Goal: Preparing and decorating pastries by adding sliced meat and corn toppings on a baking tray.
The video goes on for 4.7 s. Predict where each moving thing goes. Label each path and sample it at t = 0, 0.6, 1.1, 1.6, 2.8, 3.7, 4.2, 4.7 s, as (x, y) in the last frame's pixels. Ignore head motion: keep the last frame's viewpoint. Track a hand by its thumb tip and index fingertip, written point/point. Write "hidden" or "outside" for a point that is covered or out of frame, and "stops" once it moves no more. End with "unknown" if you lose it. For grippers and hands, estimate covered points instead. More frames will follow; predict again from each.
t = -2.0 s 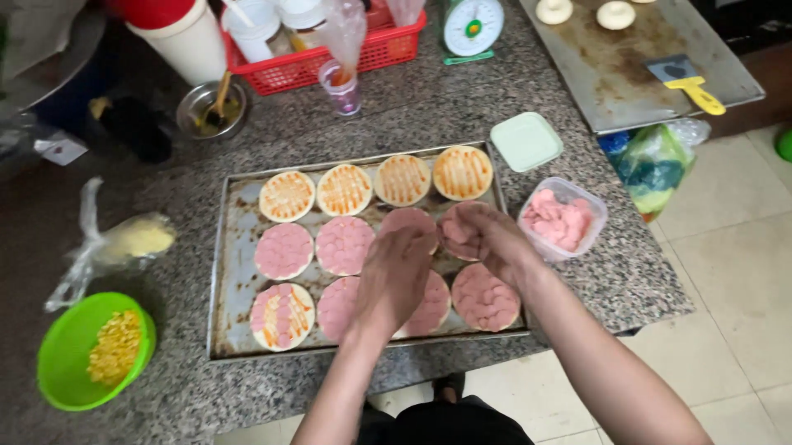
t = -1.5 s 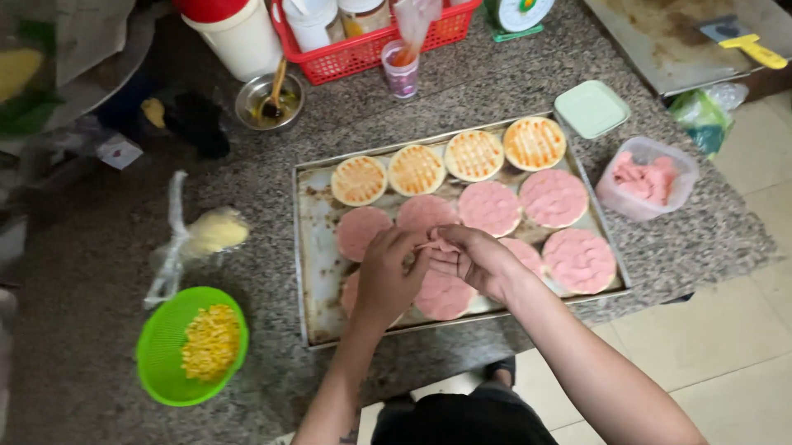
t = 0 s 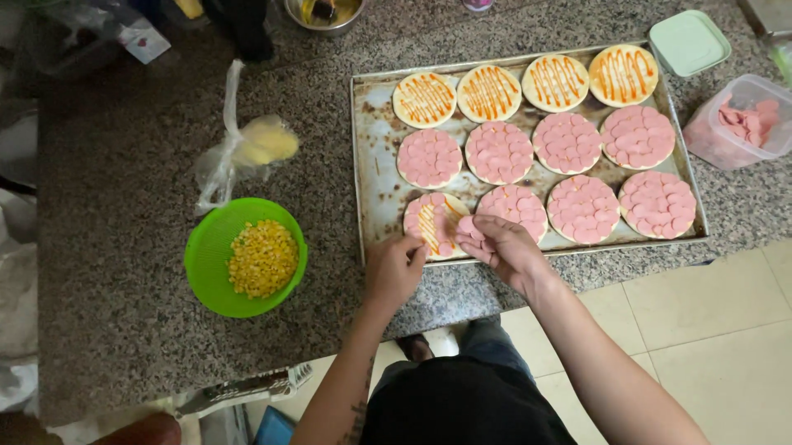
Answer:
handful of pink sausage slices: (469, 230) (468, 243) (458, 250) (472, 238) (464, 228) (461, 224) (465, 223) (468, 223)
left hand: (424, 251)/(423, 251) (418, 246)/(412, 251) (444, 246)/(442, 245) (437, 255)/(433, 261) (408, 214)/(403, 216) (427, 208)/(417, 217) (416, 221)/(410, 221) (420, 223)/(415, 227)
right hand: (478, 219)/(472, 220) (477, 229)/(470, 230) (458, 237)/(453, 239) (477, 227)/(471, 228) (467, 219)/(460, 219) (464, 222)/(459, 219) (462, 222)/(456, 221) (469, 221)/(460, 215)

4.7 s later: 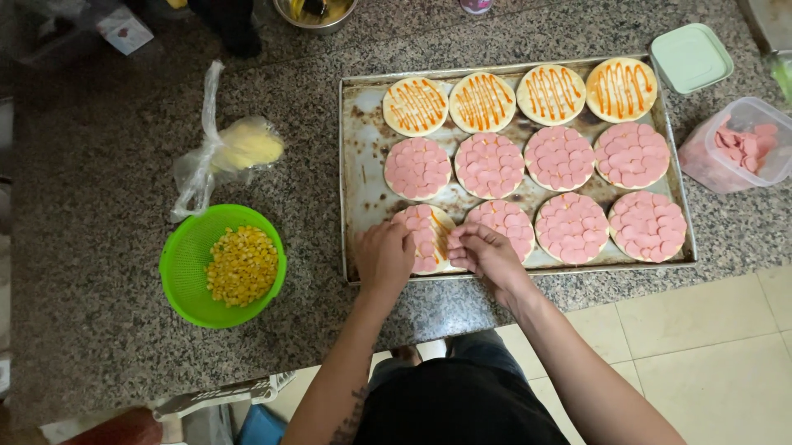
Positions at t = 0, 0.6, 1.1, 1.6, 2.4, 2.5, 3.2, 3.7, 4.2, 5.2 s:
handful of pink sausage slices: (459, 240) (447, 242) (441, 241) (456, 237) (436, 243) (435, 244) (444, 237) (436, 240) (450, 245) (444, 255)
left hand: (410, 237)/(405, 241) (426, 230)/(421, 231) (429, 236)/(427, 238) (416, 248)/(413, 251) (419, 238)/(415, 238) (424, 242)/(426, 235) (405, 233)/(404, 234) (413, 231)/(411, 240) (403, 238)/(401, 242) (432, 249)/(432, 243)
right hand: (460, 238)/(451, 231) (453, 235)/(447, 234) (450, 235)/(446, 235) (463, 230)/(458, 230) (441, 234)/(437, 235) (438, 234)/(435, 237) (450, 230)/(447, 231) (443, 239)/(436, 235) (458, 231)/(443, 230) (447, 221)/(434, 224)

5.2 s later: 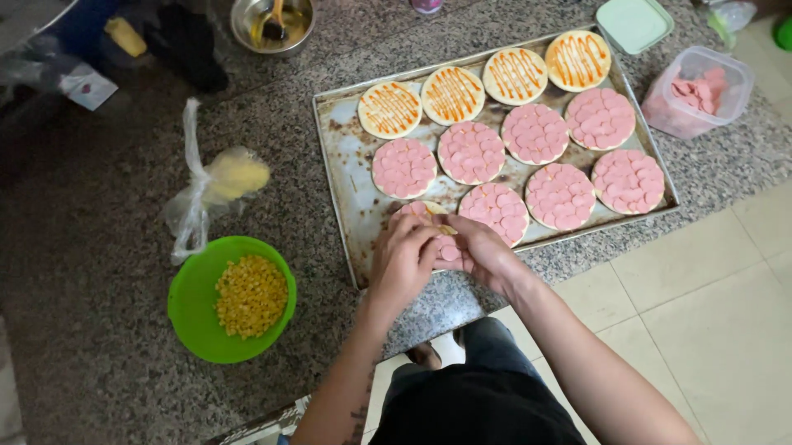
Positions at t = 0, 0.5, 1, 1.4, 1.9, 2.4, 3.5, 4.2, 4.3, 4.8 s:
handful of pink sausage slices: (453, 247) (458, 232) (492, 204) (494, 204) (492, 205) (478, 207) (506, 206) (509, 221) (507, 221) (512, 208)
left hand: (442, 242)/(441, 236) (452, 226)/(453, 227) (421, 205)/(418, 208) (440, 201)/(432, 206) (435, 202)/(429, 206) (470, 202)/(461, 206) (454, 212)/(446, 217) (513, 215)/(507, 210) (511, 216)/(504, 215) (465, 222)/(462, 224)
right hand: (451, 213)/(437, 219) (458, 227)/(454, 222) (485, 197)/(478, 196) (496, 200)/(490, 196) (495, 200)/(490, 196) (483, 206)/(476, 201) (505, 199)/(498, 206) (521, 178)/(483, 193) (522, 172)/(483, 190) (511, 216)/(499, 192)

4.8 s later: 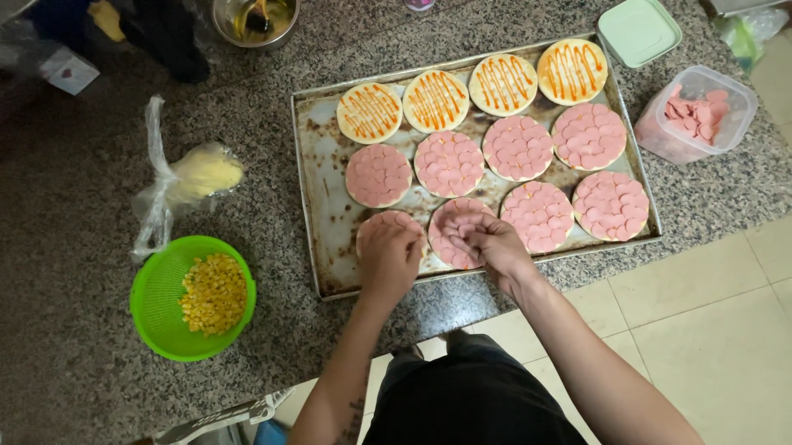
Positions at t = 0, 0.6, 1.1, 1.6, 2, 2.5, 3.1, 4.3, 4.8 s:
handful of pink sausage slices: (465, 232) (461, 231) (456, 235) (449, 239) (445, 239) (450, 233) (447, 236) (447, 235) (438, 239)
left hand: (419, 242)/(417, 243) (416, 241)/(404, 240) (416, 239)/(405, 240) (434, 233)/(437, 232) (440, 242)/(434, 245) (422, 247)/(416, 256) (413, 246)/(404, 250) (410, 262)/(404, 268) (410, 259)/(400, 268)
right hand: (464, 241)/(454, 215) (457, 228)/(452, 226) (454, 231)/(450, 219) (446, 240)/(442, 235) (450, 232)/(446, 232) (458, 229)/(453, 230) (457, 228)/(450, 231) (454, 228)/(450, 232) (447, 231)/(440, 233)

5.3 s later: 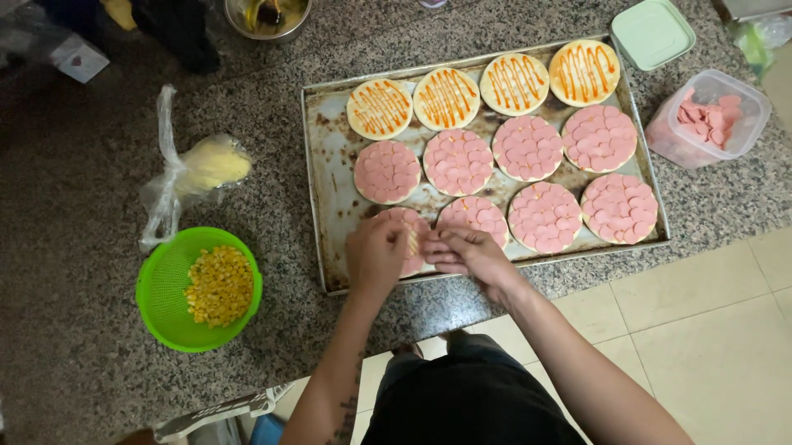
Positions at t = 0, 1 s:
left hand: (406, 234)/(401, 236) (414, 213)/(402, 225)
right hand: (440, 234)/(431, 234) (532, 192)/(523, 190)

